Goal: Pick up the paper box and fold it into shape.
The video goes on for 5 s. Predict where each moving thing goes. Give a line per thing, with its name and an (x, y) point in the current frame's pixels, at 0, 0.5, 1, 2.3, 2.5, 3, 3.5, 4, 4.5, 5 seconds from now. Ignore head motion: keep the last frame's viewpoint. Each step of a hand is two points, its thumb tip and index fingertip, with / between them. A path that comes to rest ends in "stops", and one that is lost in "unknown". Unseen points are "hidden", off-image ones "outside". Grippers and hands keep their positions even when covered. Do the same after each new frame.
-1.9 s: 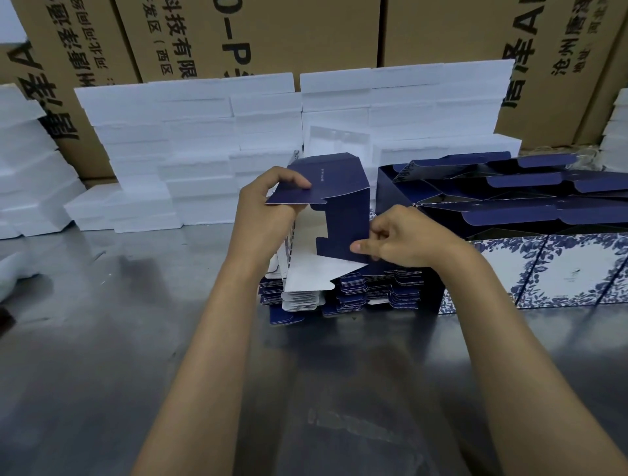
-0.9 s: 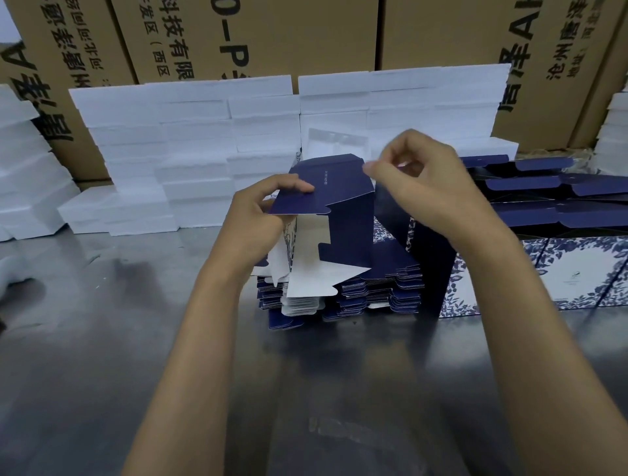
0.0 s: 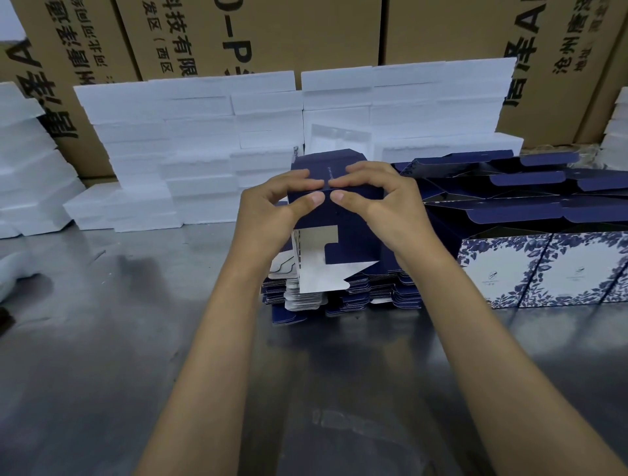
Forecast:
navy and white floral paper box: (334, 216) (335, 215) (301, 174) (352, 209) (350, 208) (352, 209) (350, 208) (352, 201) stops
left hand: (321, 195)/(320, 179) (317, 200)/(316, 178) (255, 185)/(249, 174) (334, 233)/(328, 259) (309, 171)/(298, 183) (337, 196)/(339, 177) (322, 197)/(326, 178) (362, 233)/(342, 193) (341, 223)/(332, 189) (338, 225)/(316, 171)
right hand: (334, 195)/(333, 180) (353, 195)/(349, 180) (363, 194)/(368, 166) (363, 214)/(353, 175) (362, 210)/(353, 175) (355, 192)/(355, 174) (368, 191)/(364, 174) (399, 172)/(378, 156) (354, 215)/(363, 187) (361, 201)/(368, 193)

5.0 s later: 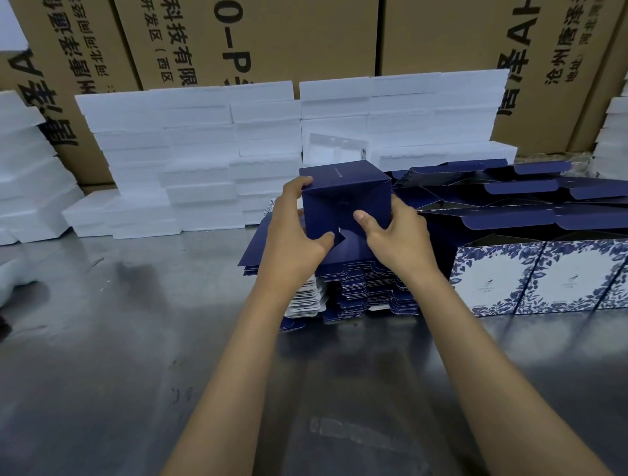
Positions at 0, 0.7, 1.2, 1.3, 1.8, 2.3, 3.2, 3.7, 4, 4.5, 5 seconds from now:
navy and white floral paper box: (346, 206) (355, 199) (350, 189) (363, 201) (380, 350) (367, 374) (361, 368) (358, 359) (357, 360) (360, 361) (362, 358)
left hand: (336, 232)/(314, 180) (320, 179)/(321, 185) (352, 188)/(303, 136) (365, 193)/(316, 133) (359, 328)/(336, 252) (336, 315)/(314, 284) (310, 296)/(284, 328) (298, 271)/(289, 298) (317, 260)/(298, 277) (308, 273)/(302, 265) (310, 279)/(305, 264)
right hand: (358, 210)/(366, 201) (397, 147)/(383, 182) (396, 161)/(374, 182) (418, 154)/(385, 169) (395, 301)/(380, 266) (370, 347)/(393, 278) (390, 339)/(397, 257) (392, 337)/(398, 260) (391, 337)/(397, 260) (391, 308)/(418, 353) (393, 291)/(442, 316)

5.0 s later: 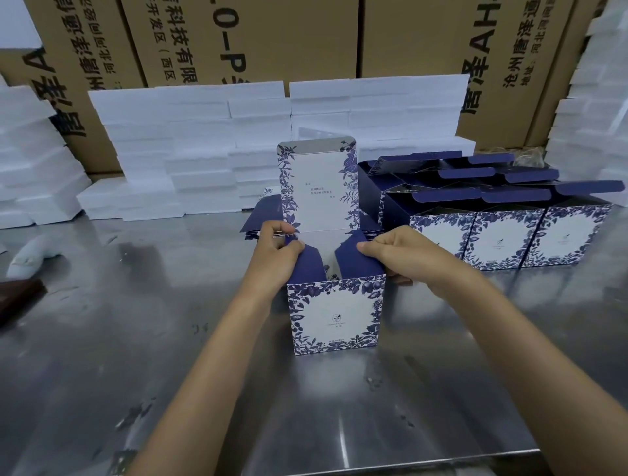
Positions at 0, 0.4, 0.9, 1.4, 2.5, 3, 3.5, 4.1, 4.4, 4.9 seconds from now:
navy and white floral paper box: (336, 292) (335, 293) (338, 292) (339, 292) (340, 297) (341, 297) (346, 321) (342, 304) (345, 300) (304, 309)
left hand: (298, 238)/(295, 228) (299, 241)/(293, 230) (302, 241)/(287, 222) (287, 234)/(304, 233) (304, 234)/(313, 240) (312, 228)/(316, 226) (313, 240)/(304, 268) (334, 275)/(335, 272) (325, 280)/(327, 267) (308, 277)/(311, 274)
right hand: (359, 245)/(389, 257) (355, 236)/(386, 248) (355, 231)/(379, 243) (369, 228)/(356, 237) (337, 226)/(339, 235) (348, 224)/(353, 231) (317, 234)/(327, 238) (350, 280)/(349, 281) (361, 285)/(360, 264) (328, 294)/(324, 266)

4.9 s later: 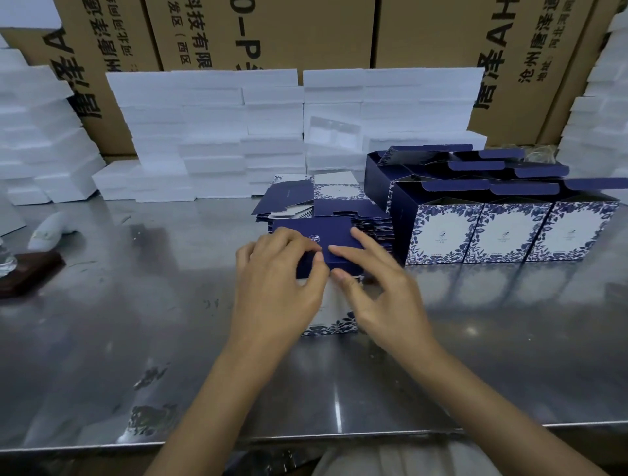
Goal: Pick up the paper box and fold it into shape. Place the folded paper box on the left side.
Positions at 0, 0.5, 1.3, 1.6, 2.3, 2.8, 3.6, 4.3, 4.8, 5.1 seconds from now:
navy and white floral paper box: (319, 270) (180, 249) (180, 191) (172, 186) stops
navy and white floral paper box: (315, 196) (315, 196) (315, 196) (315, 196) (312, 192) (328, 192) (360, 174) (337, 206) (332, 202) (325, 204)
left hand: (317, 255)/(320, 253) (203, 223)/(189, 225) (173, 177)/(169, 180) (220, 172)/(215, 164) (300, 203)/(266, 187) (318, 197)/(280, 155) (363, 220)/(358, 182) (338, 219)/(348, 218) (283, 206)/(281, 200) (279, 205)/(276, 196)
right hand: (335, 273)/(332, 246) (272, 268)/(280, 247) (301, 263)/(320, 270) (301, 262)/(321, 270) (374, 209)/(362, 225) (376, 196)/(372, 195) (387, 197)/(362, 174) (380, 190)/(354, 195) (365, 234)/(355, 227) (376, 215)/(364, 210)

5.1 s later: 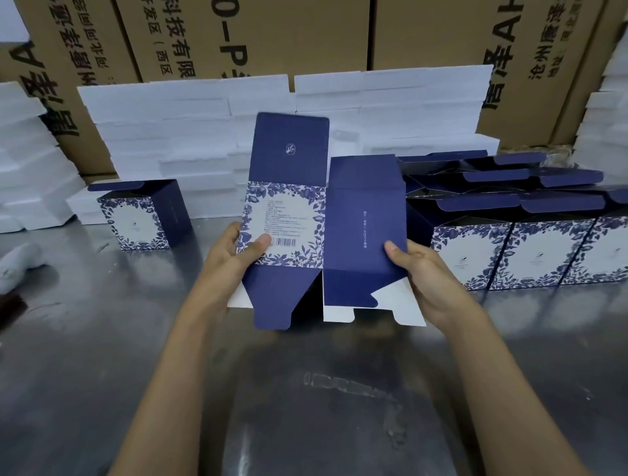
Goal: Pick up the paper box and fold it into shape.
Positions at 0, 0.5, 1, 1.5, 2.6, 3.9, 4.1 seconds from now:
navy and white floral paper box: (325, 228) (322, 251) (308, 249) (271, 227) (329, 210) (319, 211) (321, 212)
left hand: (269, 234)/(265, 223) (254, 222)/(269, 229) (234, 221)/(250, 227) (215, 217)/(198, 218) (331, 177)/(332, 169) (309, 189)/(306, 175) (312, 192)/(309, 177)
right hand: (385, 241)/(371, 235) (384, 235)/(367, 233) (374, 244)/(360, 243) (355, 222)/(322, 215) (349, 208)/(360, 214) (345, 246)/(368, 252) (345, 249)/(368, 255)

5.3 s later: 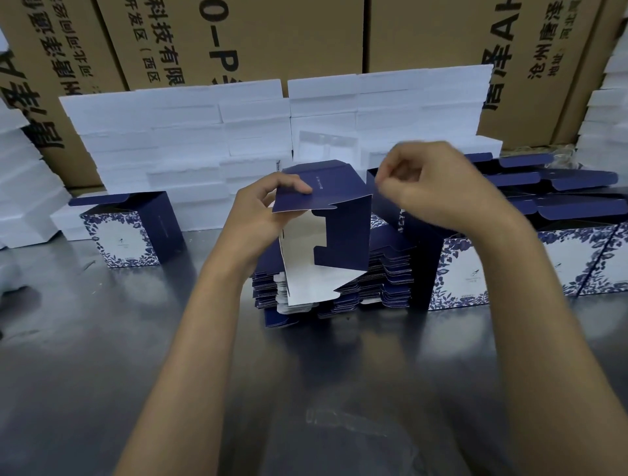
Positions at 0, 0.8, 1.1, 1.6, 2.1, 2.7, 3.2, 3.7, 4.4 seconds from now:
navy and white floral paper box: (322, 224) (325, 222) (325, 222) (323, 222) (280, 171) (308, 168) (318, 187) (310, 211) (325, 218)
left hand: (309, 208)/(310, 192) (319, 203)/(321, 185) (317, 200)/(317, 185) (308, 202)/(311, 187) (238, 184)/(231, 166) (271, 192)/(252, 155) (318, 225)/(309, 246) (284, 205)/(258, 207) (315, 198)/(316, 190)
right hand: (380, 181)/(377, 186) (327, 205)/(327, 189) (327, 198)/(328, 186) (331, 203)/(327, 187) (356, 205)/(363, 176) (329, 192)/(345, 149) (348, 177)/(345, 151) (328, 208)/(321, 180) (327, 198)/(326, 185)

